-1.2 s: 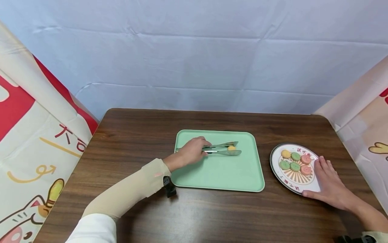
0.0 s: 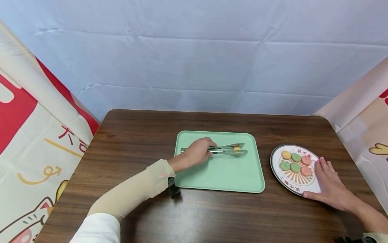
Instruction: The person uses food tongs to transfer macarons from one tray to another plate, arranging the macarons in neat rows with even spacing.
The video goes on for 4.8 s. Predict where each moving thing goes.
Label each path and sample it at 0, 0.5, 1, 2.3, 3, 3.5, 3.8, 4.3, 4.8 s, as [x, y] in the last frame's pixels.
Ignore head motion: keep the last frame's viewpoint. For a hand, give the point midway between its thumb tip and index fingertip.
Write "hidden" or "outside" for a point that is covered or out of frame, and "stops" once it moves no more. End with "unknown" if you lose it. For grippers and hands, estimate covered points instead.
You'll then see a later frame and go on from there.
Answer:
metal food tongs: [215, 150] [222, 151] [231, 153] [262, 169] [265, 169] stops
yellow macaron: [237, 149] [245, 151] [257, 154] [286, 173] stops
left hand: [220, 151] [227, 152] [236, 153] [264, 170] [267, 169] stops

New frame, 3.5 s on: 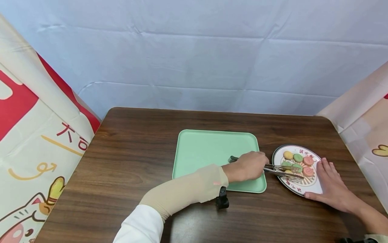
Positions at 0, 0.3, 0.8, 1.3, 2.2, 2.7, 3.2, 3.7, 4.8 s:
metal food tongs: [267, 168] [267, 168] [267, 168] [267, 168] [265, 163] [254, 158] [240, 151] [225, 144] [191, 136]
left hand: [268, 168] [268, 168] [268, 167] [270, 168] [268, 164] [257, 159] [245, 151] [231, 145] [197, 136]

